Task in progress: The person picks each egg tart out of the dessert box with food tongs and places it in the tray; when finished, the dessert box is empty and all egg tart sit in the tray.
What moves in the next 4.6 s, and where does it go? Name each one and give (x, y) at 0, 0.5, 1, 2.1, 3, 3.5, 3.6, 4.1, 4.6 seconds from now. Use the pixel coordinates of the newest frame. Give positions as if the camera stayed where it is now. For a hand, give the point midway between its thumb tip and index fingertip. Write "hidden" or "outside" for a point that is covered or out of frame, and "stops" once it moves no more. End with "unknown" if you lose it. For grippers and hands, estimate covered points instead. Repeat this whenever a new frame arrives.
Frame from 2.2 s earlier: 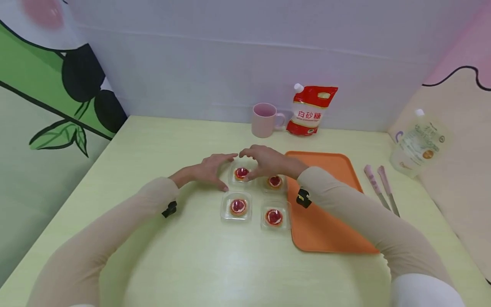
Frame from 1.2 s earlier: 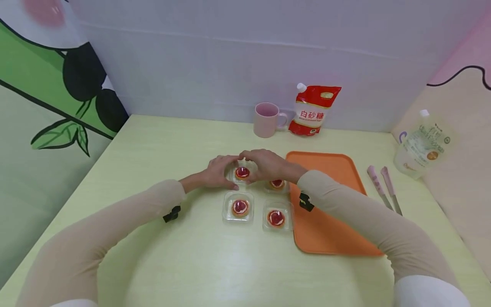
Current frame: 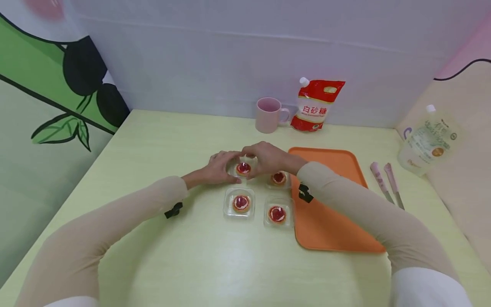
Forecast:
clear plastic dessert box lid: (243, 167) (243, 165) (245, 160) (249, 141) (239, 132) (238, 129) (237, 128) (236, 138) (230, 142)
left hand: (235, 167) (234, 167) (234, 165) (231, 154) (227, 128) (222, 123) (221, 123) (219, 132) (215, 138)
right hand: (236, 167) (235, 165) (238, 162) (246, 141) (240, 123) (242, 118) (241, 119) (236, 132) (231, 139)

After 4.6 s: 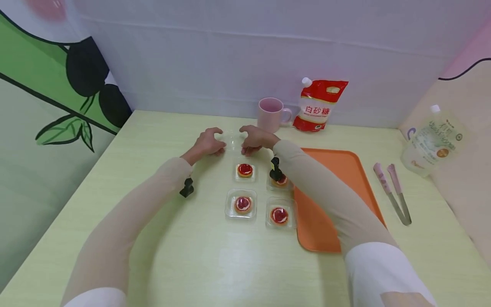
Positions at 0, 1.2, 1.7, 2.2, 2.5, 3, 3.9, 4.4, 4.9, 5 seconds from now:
clear plastic dessert box lid: (242, 204) (242, 204) (242, 204) (242, 204) (240, 202) (241, 201) (240, 201) (241, 199) (246, 194) (247, 191)
left hand: (218, 139) (211, 158) (216, 188) (224, 200) (227, 201) (231, 202) stops
right hand: (234, 139) (243, 139) (232, 182) (231, 198) (230, 198) (230, 199) (230, 203) (230, 200) (238, 194) (239, 193)

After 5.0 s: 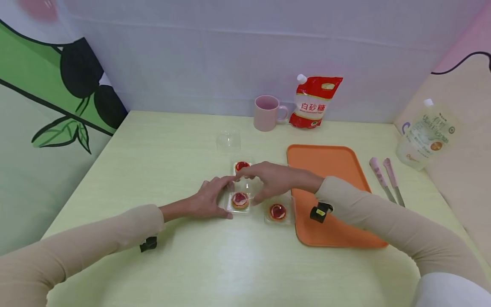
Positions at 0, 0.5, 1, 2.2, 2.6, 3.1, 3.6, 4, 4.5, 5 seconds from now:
clear plastic dessert box lid: (245, 188) (247, 177) (234, 158) (208, 149) (202, 158) stops
left hand: (229, 197) (226, 195) (217, 153) (191, 145) (186, 153) (183, 153) (184, 153) (184, 151) (180, 146) (207, 143)
right hand: (237, 190) (238, 178) (229, 156) (211, 141) (205, 150) (202, 150) (202, 151) (204, 148) (219, 134) (255, 129)

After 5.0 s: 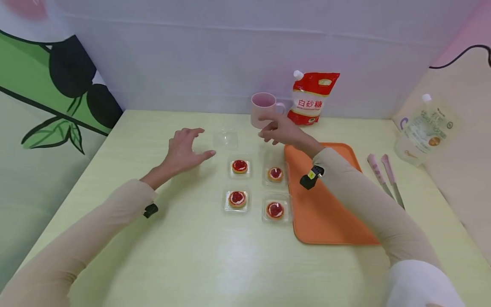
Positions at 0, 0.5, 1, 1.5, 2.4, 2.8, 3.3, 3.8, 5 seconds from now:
left hand: (203, 141) (248, 154) (266, 169) stops
right hand: (251, 127) (269, 145) (276, 164) (274, 165) (270, 169) stops

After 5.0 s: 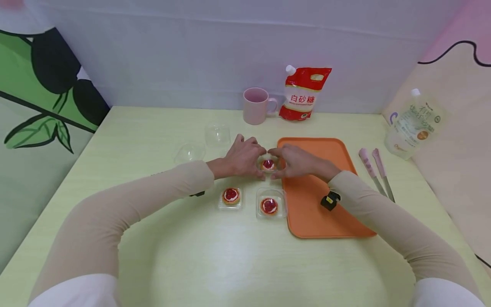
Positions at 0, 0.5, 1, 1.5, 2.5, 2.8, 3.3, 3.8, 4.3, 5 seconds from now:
clear plastic dessert box lid: (268, 164) (267, 163) (267, 161) (268, 160) (267, 160) (268, 162) (271, 158) (287, 157) (287, 157) (271, 136)
left hand: (259, 166) (259, 166) (259, 164) (261, 161) (261, 163) (260, 164) (259, 162) (260, 166) (262, 166) (260, 133)
right hand: (263, 165) (262, 165) (261, 165) (263, 164) (262, 163) (263, 162) (269, 159) (278, 159) (279, 158) (271, 136)

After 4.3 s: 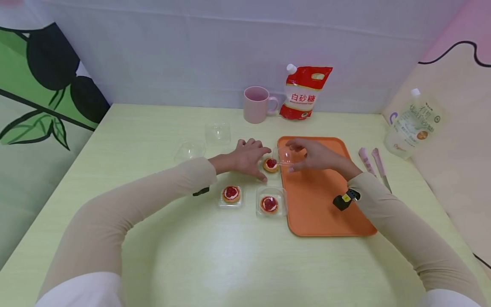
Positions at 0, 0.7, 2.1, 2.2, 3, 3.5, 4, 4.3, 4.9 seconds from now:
clear plastic dessert box lid: (288, 156) (273, 135) (260, 128) (260, 130) (261, 137) stops
left hand: (262, 166) (261, 131) (243, 124) (243, 125) (245, 134) (246, 131) (256, 173) (258, 193) (261, 203)
right hand: (280, 157) (272, 135) (261, 121) (261, 123) (260, 131) (267, 129) (275, 141) (275, 158) (271, 204)

